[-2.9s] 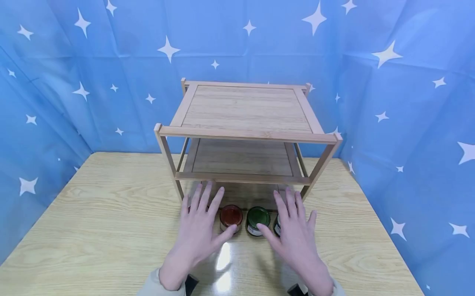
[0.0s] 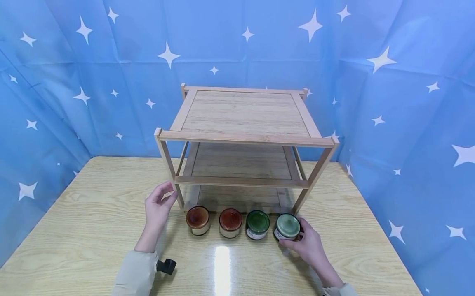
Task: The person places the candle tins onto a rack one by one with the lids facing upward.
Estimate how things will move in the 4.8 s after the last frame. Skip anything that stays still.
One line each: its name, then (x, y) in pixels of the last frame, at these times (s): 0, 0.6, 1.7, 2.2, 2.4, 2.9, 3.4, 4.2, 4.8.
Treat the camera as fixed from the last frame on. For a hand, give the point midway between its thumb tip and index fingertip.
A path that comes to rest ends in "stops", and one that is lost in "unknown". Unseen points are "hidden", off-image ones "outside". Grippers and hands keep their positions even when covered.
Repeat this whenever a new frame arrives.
pale green candle jar with black lid: (287, 229) (291, 231) (299, 212) (299, 198) (297, 191) (285, 174) (273, 154) (243, 107) (222, 94)
right hand: (291, 230) (295, 232) (302, 214) (303, 200) (301, 193) (290, 176) (278, 157) (251, 107) (234, 93)

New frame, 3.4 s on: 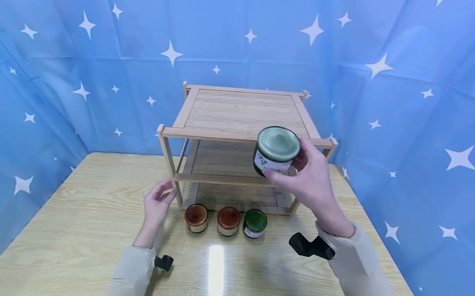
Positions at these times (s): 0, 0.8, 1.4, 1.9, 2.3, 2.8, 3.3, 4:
pale green candle jar with black lid: (276, 152) (249, 106) (229, 93) (216, 94) (211, 98) (204, 104) (201, 108) (199, 108)
right hand: (279, 156) (255, 106) (239, 92) (224, 86) (215, 85) (206, 94) (203, 98) (201, 99)

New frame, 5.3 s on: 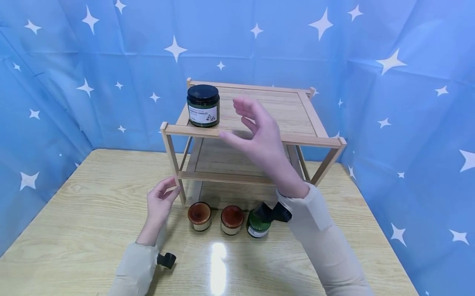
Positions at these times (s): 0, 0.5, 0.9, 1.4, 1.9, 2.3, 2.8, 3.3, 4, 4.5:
dark green candle jar with black lid: (258, 224) (258, 224) (258, 224) (258, 224) (258, 224) (258, 224) (259, 223) (259, 223) (260, 223) (267, 218)
right hand: (233, 117) (249, 153) (261, 176) (265, 199) (270, 213) (268, 220) (267, 223) (264, 225) (264, 225) (271, 221)

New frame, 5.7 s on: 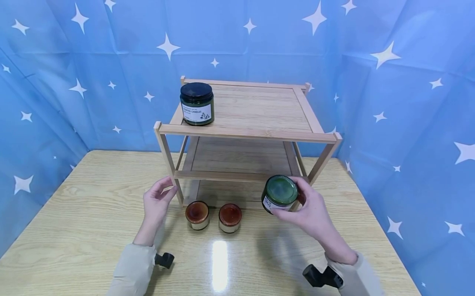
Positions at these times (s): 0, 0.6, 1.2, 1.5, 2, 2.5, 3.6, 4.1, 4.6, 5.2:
dark green candle jar with black lid: (280, 195) (284, 179) (285, 156) (280, 144) (269, 121) (259, 104) (242, 95) (238, 100) (235, 104) (231, 106)
right hand: (283, 195) (287, 181) (288, 158) (282, 144) (271, 121) (265, 102) (251, 93) (244, 90) (237, 94) (231, 96)

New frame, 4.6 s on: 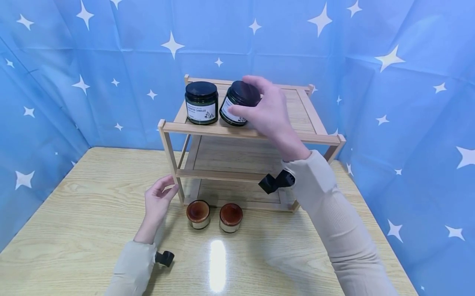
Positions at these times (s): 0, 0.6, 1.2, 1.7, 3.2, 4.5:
right hand: (241, 93) (235, 96) (240, 95) (255, 105) (253, 184) (242, 215)

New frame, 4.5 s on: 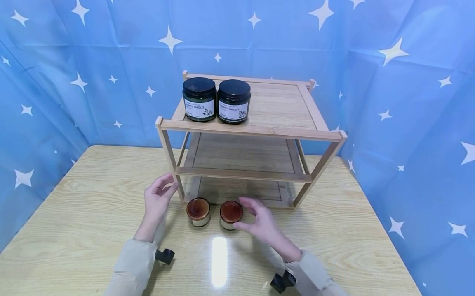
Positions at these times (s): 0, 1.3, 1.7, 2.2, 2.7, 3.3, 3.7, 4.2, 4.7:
reddish amber candle jar: (231, 215) (231, 215) (232, 215) (231, 215) (231, 215) (239, 212) (246, 206) (258, 199) (266, 196)
right hand: (242, 213) (236, 216) (235, 217) (235, 217) (235, 218) (242, 214) (249, 209) (261, 201) (268, 197)

